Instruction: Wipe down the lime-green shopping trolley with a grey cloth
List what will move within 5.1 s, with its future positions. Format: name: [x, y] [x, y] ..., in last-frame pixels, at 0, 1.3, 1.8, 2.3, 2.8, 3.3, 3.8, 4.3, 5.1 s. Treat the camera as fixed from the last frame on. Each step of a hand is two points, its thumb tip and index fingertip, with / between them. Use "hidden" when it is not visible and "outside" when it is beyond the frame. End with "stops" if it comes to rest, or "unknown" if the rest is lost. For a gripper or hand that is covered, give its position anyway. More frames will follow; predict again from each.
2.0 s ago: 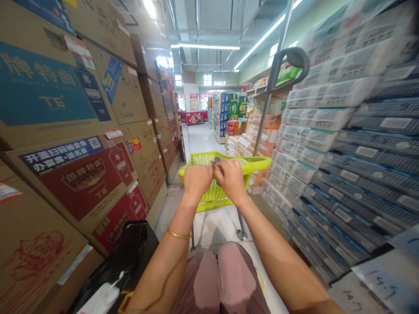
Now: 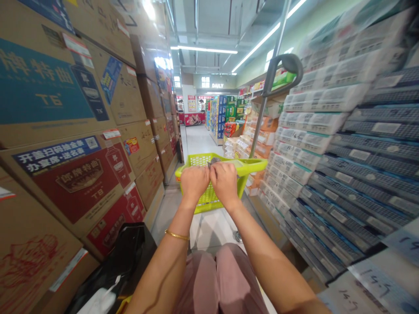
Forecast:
lime-green shopping trolley: [213, 185] [209, 185] [204, 183] [204, 182] [202, 182] [203, 181] stops
grey cloth: [214, 163] [227, 166] [220, 165] [239, 170] [232, 169] [222, 163] [239, 164] [236, 168] [215, 177]
left hand: [206, 167]/[202, 175] [191, 166]/[188, 175] [215, 159]/[212, 165] [215, 161]/[212, 167] [213, 162]/[211, 167] [215, 161]/[212, 167] [214, 161]/[212, 166] [213, 161]/[210, 167] [199, 159]/[199, 165]
right hand: [211, 168]/[209, 171] [229, 163]/[226, 166] [219, 167]/[217, 165] [243, 162]/[240, 163] [235, 164]/[233, 165] [222, 166]/[220, 168] [241, 162]/[238, 164] [237, 160]/[236, 161] [215, 167]/[216, 169]

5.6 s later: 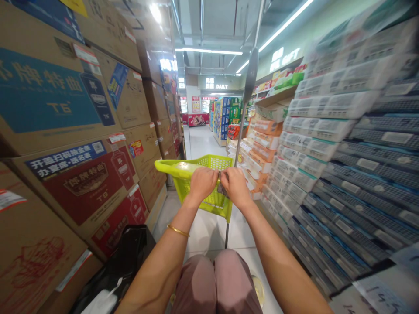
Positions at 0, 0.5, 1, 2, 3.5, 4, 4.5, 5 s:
grey cloth: [221, 183] [225, 178] [231, 179] [233, 174] [235, 174] [221, 181] [231, 175] [225, 181]
right hand: [222, 173]/[220, 177] [227, 172]/[224, 177] [235, 167]/[232, 172] [239, 167]/[234, 171] [238, 164]/[234, 167] [221, 173]/[219, 176] [236, 166]/[232, 169] [226, 172]/[225, 176]

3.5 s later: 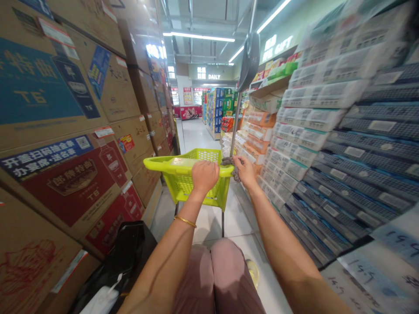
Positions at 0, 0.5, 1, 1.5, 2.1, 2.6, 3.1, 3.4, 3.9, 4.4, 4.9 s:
lime-green shopping trolley: [196, 178] [194, 179] [194, 179] [195, 180] [200, 180] [215, 177] [224, 179] [225, 181] [226, 180] [221, 181] [218, 179]
grey cloth: [231, 166] [218, 174] [227, 167] [222, 173] [219, 177] [211, 178] [212, 176] [210, 177] [217, 175] [209, 176] [209, 172]
left hand: [217, 163]/[214, 170] [212, 164]/[210, 171] [213, 164]/[211, 171] [212, 164]/[210, 172] [205, 165]/[200, 175] [202, 162]/[201, 169] [209, 165]/[205, 171] [209, 162]/[208, 171] stops
right hand: [234, 156]/[231, 159] [218, 165]/[216, 169] [233, 158]/[228, 161] [222, 164]/[222, 169] [223, 165]/[220, 171] [215, 168]/[211, 171] [214, 179]/[212, 175] [212, 175]/[209, 172] [218, 179]/[216, 176] [210, 172]/[208, 170] [214, 169]/[211, 169]

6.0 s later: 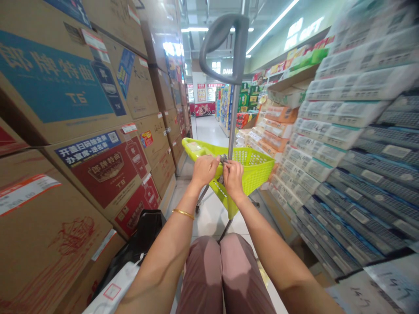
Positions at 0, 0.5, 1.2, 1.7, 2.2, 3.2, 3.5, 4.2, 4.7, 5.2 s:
lime-green shopping trolley: [233, 173] [232, 173] [232, 175] [232, 174] [232, 174] [235, 176] [234, 175] [237, 179] [237, 181] [240, 180]
grey cloth: [223, 165] [223, 171] [224, 171] [227, 170] [226, 172] [219, 162] [219, 148] [220, 154] [215, 129] [214, 102]
left hand: [220, 157]/[216, 169] [226, 161]/[221, 163] [226, 160]/[221, 164] [221, 156]/[217, 157] [221, 157]/[213, 170] [210, 147]/[211, 143] [211, 142]/[215, 149] [213, 149]/[213, 144] [207, 141]/[213, 141] [209, 125]/[211, 122]
right hand: [224, 168]/[222, 167] [237, 156]/[234, 152] [236, 158]/[236, 151] [231, 175]/[227, 165] [233, 177]/[227, 169] [216, 160]/[216, 158] [215, 144]/[214, 142] [216, 149]/[216, 146] [213, 121]/[215, 119] [215, 92]/[216, 93]

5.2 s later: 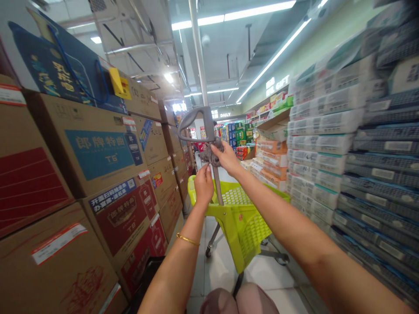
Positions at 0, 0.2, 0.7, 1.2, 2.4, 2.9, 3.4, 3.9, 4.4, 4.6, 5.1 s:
grey cloth: [211, 152] [209, 151] [219, 187] [217, 167] [218, 188] [215, 176] [217, 199] [222, 208] [214, 207] [219, 208] [215, 208]
left hand: [208, 168]/[210, 165] [210, 166]/[215, 167] [213, 191]/[216, 194] [212, 164]/[214, 162] [210, 193]/[212, 192] [208, 189]/[210, 186] [211, 201]/[211, 203] [211, 201]/[208, 207] stops
right hand: [210, 146]/[211, 145] [208, 144]/[209, 142] [217, 186]/[217, 182] [212, 162]/[213, 160] [215, 185]/[214, 182] [213, 171]/[213, 169] [218, 198]/[215, 195] [229, 212]/[221, 205] [216, 216]/[211, 204] [226, 216]/[220, 205] [217, 216]/[212, 204]

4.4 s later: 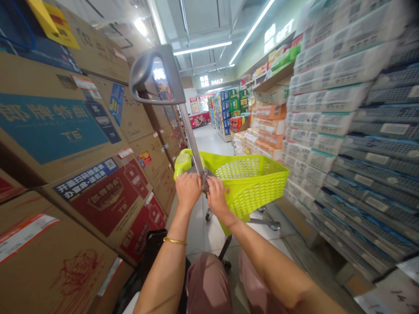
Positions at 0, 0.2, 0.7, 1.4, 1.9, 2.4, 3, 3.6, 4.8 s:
grey cloth: [206, 181] [211, 182] [206, 183] [211, 182] [209, 183] [212, 190] [210, 185] [203, 191] [214, 193]
left hand: [198, 176]/[197, 183] [197, 176]/[196, 182] [199, 176]/[198, 182] [200, 185]/[176, 188] [198, 188]/[204, 190] stops
right hand: [208, 190]/[202, 179] [218, 189]/[211, 179] [209, 191]/[203, 179] [208, 194]/[206, 187] [205, 191]/[203, 186] [206, 199]/[205, 198] [203, 193]/[202, 192] [201, 190]/[199, 187] [210, 200]/[206, 200]

